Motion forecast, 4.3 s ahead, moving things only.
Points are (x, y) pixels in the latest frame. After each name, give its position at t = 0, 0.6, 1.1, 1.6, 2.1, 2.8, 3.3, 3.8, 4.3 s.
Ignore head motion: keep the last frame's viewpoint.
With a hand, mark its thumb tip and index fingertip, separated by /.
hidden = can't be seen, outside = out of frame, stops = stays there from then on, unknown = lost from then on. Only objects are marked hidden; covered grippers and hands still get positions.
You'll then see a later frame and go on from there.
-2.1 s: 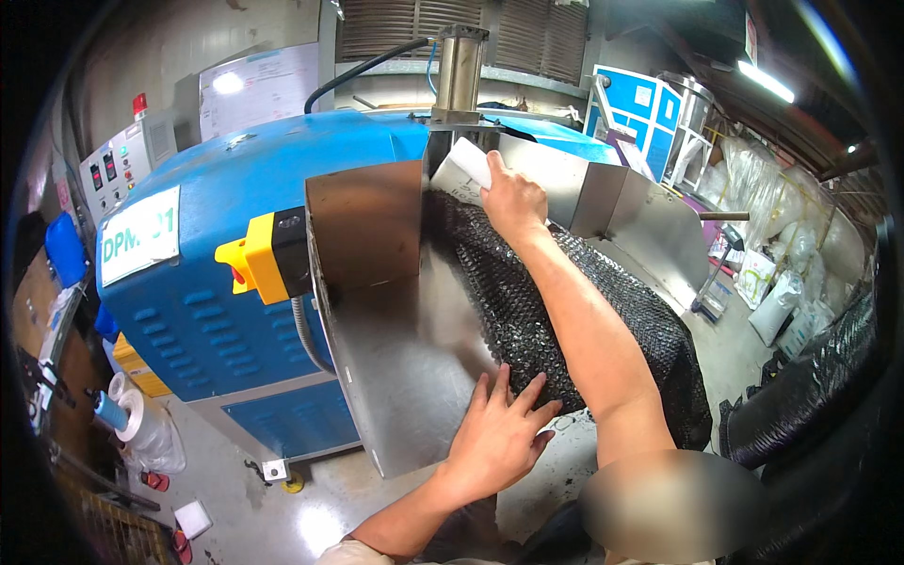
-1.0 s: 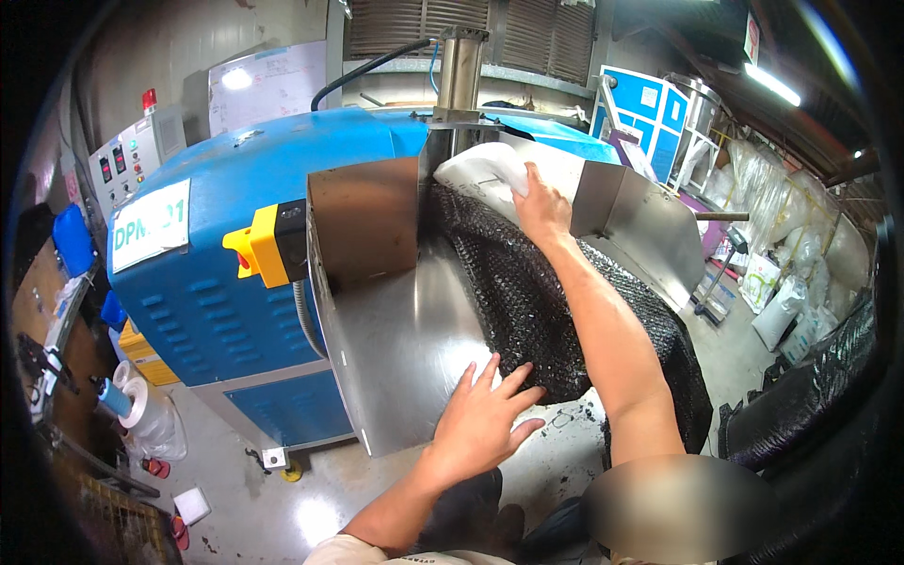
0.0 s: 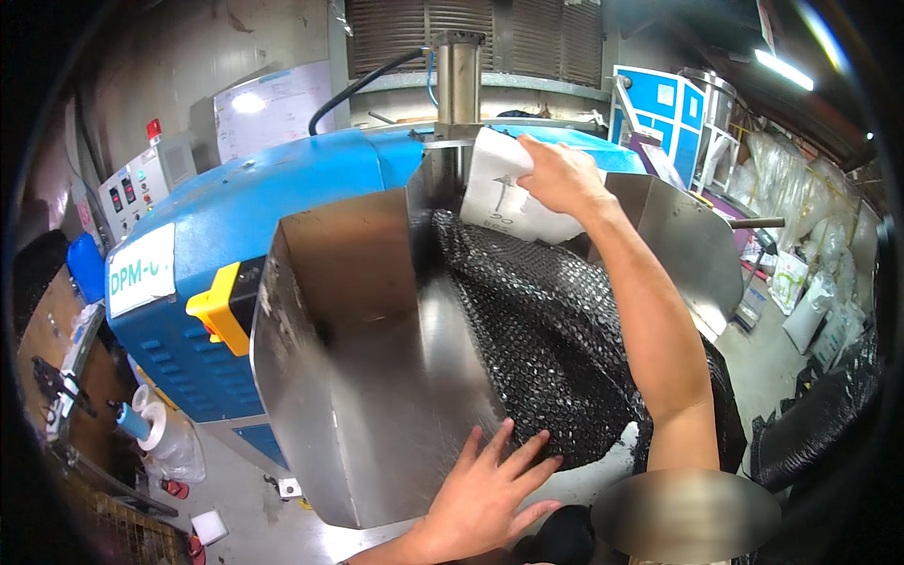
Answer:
white foam sheet with handwriting: (511, 192) (507, 188) (508, 186) (496, 188) (519, 158) (459, 175) (489, 179) (455, 183) (504, 171)
black plastic mesh netting: (562, 339) (561, 341) (561, 335) (552, 332) (568, 340) (541, 333) (551, 334) (534, 342) (546, 339)
left hand: (556, 501)/(553, 458) (551, 482)/(545, 443) (555, 491)/(548, 442) (560, 497)/(555, 446) (550, 479)/(546, 436) (565, 499)/(560, 449) (558, 488)/(552, 441) stops
right hand: (525, 183)/(526, 146) (509, 176)/(514, 152) (511, 169)/(516, 141) (508, 176)/(510, 152) (531, 142)/(540, 114) (485, 178)/(480, 161) (498, 165)/(516, 140) (487, 192)/(483, 177) (519, 150)/(526, 133)

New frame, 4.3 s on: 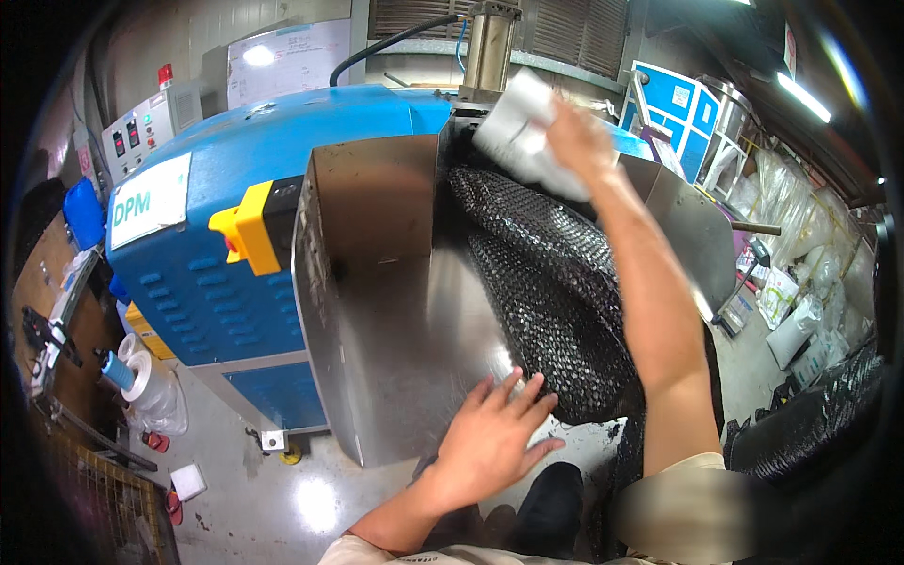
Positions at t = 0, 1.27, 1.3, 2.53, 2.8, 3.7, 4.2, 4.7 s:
white foam sheet with handwriting: (528, 138) (488, 146) (488, 146) (493, 146) (485, 145) (522, 127) (507, 147) (505, 149)
black plastic mesh netting: (558, 294) (549, 297) (549, 297) (544, 290) (540, 292) (564, 297) (559, 295) (558, 291)
right hand: (545, 122)/(553, 107) (519, 160)/(518, 144) (520, 160)/(517, 144) (521, 158)/(525, 138) (513, 161)/(514, 145) (532, 110)/(546, 90) (516, 144)/(528, 126) (517, 148)/(528, 130)

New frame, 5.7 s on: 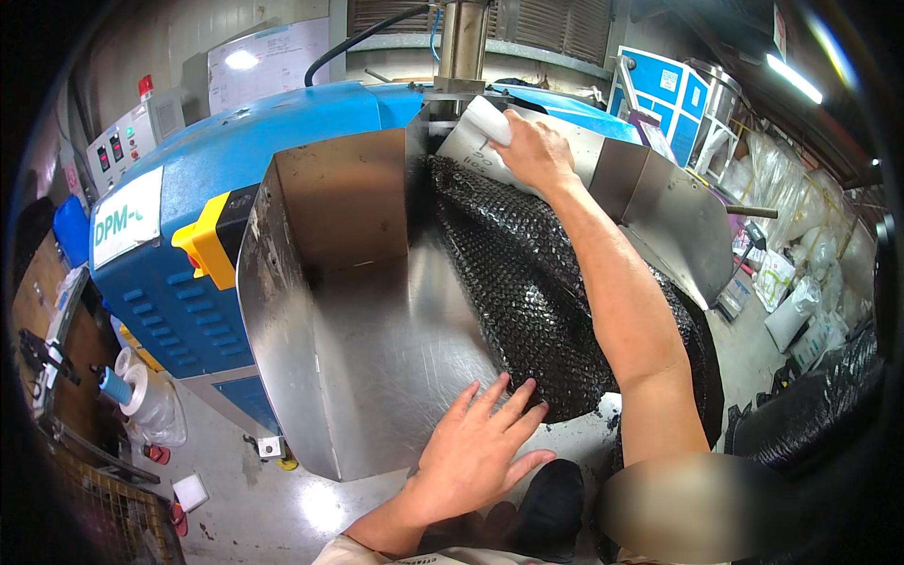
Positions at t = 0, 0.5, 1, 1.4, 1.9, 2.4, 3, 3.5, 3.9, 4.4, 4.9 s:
white foam sheet with handwriting: (479, 140) (468, 134) (463, 133) (459, 134) (466, 141) (484, 125) (462, 135) (465, 127) (450, 132) (447, 133) (493, 131)
black plastic mesh netting: (541, 290) (534, 287) (524, 287) (521, 287) (517, 288) (540, 292) (526, 286) (524, 286) (514, 288) (505, 290) (528, 301)
right hand: (494, 145)/(507, 122) (494, 149)/(494, 131) (484, 157)/(482, 133) (480, 157)/(477, 142) (489, 166)/(484, 145) (498, 122)/(508, 94) (476, 157)/(480, 133) (476, 148)/(480, 126) (474, 149)/(468, 131) (469, 149)/(464, 133) (501, 121)/(518, 99)

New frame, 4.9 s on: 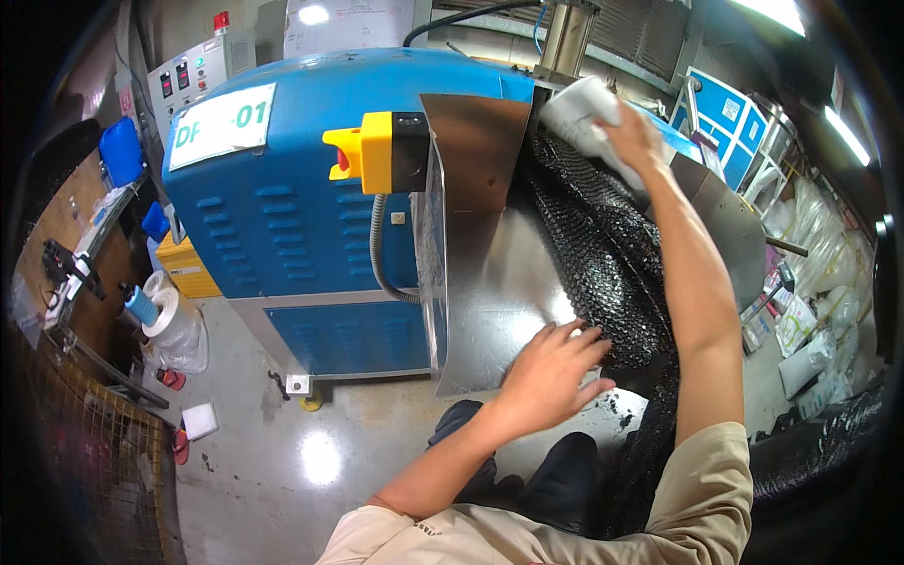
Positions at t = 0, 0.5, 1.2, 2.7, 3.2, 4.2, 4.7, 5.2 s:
white foam sheet with handwriting: (586, 124) (698, 229) (729, 325) (649, 155) (574, 134) (564, 123) (585, 120) (559, 115)
black plastic mesh netting: (610, 266) (652, 369) (652, 369) (664, 285) (622, 263) (624, 263) (625, 255) (619, 258)
left hand: (609, 384)/(603, 340) (678, 309)/(652, 281) (706, 332)/(705, 307) (614, 368)/(611, 279) (604, 398)/(612, 324) (592, 396)/(606, 322) (586, 396)/(606, 337) (590, 387)/(600, 327)
right hand: (595, 118)/(610, 102) (771, 274)/(749, 256) (725, 368)/(748, 346) (677, 193)/(694, 159) (597, 164)/(602, 145) (587, 155)/(590, 141) (611, 135)/(614, 120) (580, 137)/(581, 124)

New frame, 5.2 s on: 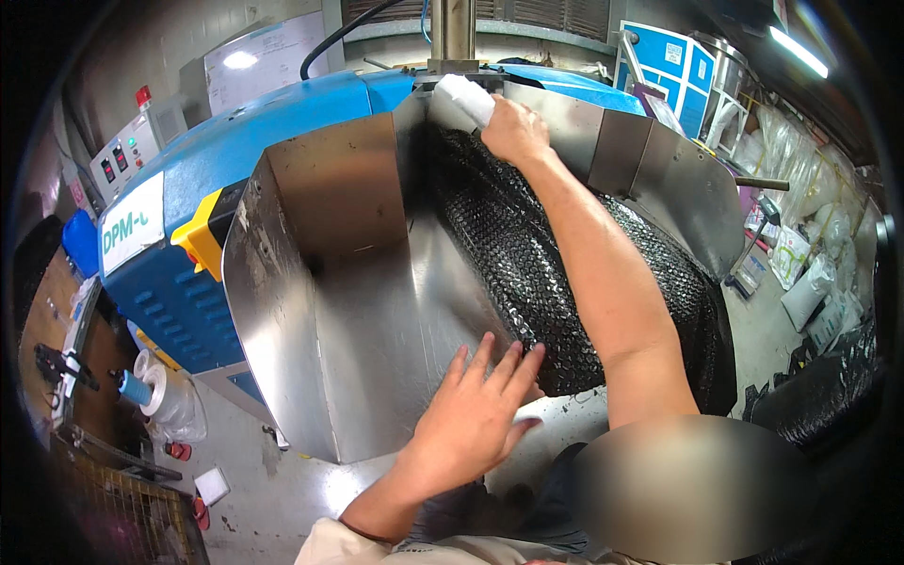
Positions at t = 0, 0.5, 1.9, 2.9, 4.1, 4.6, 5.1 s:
white foam sheet with handwriting: (463, 106) (463, 106) (457, 106) (477, 127) (679, 73) (519, 85) (470, 111)
black plastic mesh netting: (537, 266) (572, 309) (562, 247) (639, 256) (635, 269) (620, 246) (580, 242)
left hand: (537, 419)/(536, 349) (573, 279)/(594, 251) (545, 174)/(543, 165) (548, 193)/(550, 186) (558, 190)/(564, 189) (545, 179)/(555, 171) (545, 176)/(554, 171)
right hand: (492, 124)/(492, 109) (491, 134)/(489, 119) (489, 113)/(489, 106) (500, 138)/(503, 120) (725, 118)/(733, 101) (569, 107)/(565, 60) (497, 118)/(494, 88)

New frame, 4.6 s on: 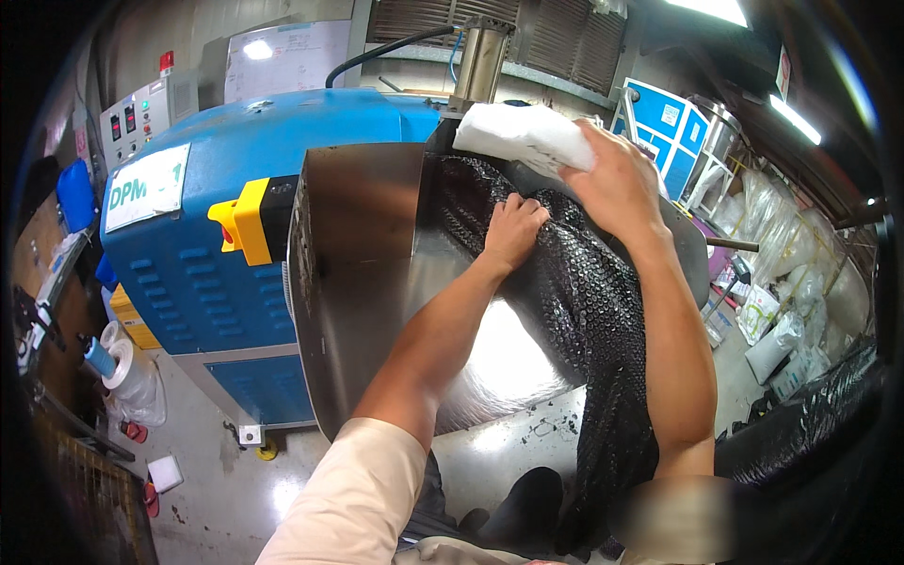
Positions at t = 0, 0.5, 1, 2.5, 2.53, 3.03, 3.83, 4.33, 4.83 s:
white foam sheet with handwriting: (534, 141) (479, 153) (479, 137) (488, 152) (488, 152) (494, 153) (493, 154) (490, 154) (485, 156)
black plastic mesh netting: (593, 290) (557, 283) (543, 293) stops
left hand: (534, 224)/(544, 218) (535, 220)/(543, 217) (527, 215)/(534, 211) (520, 212)/(528, 208) stops
right hand: (572, 167)/(576, 126) (502, 163)/(504, 135) (503, 144)/(506, 133) (506, 158)/(507, 141) (507, 162)/(508, 144) (508, 163)/(508, 143) (504, 165)/(505, 149) stops

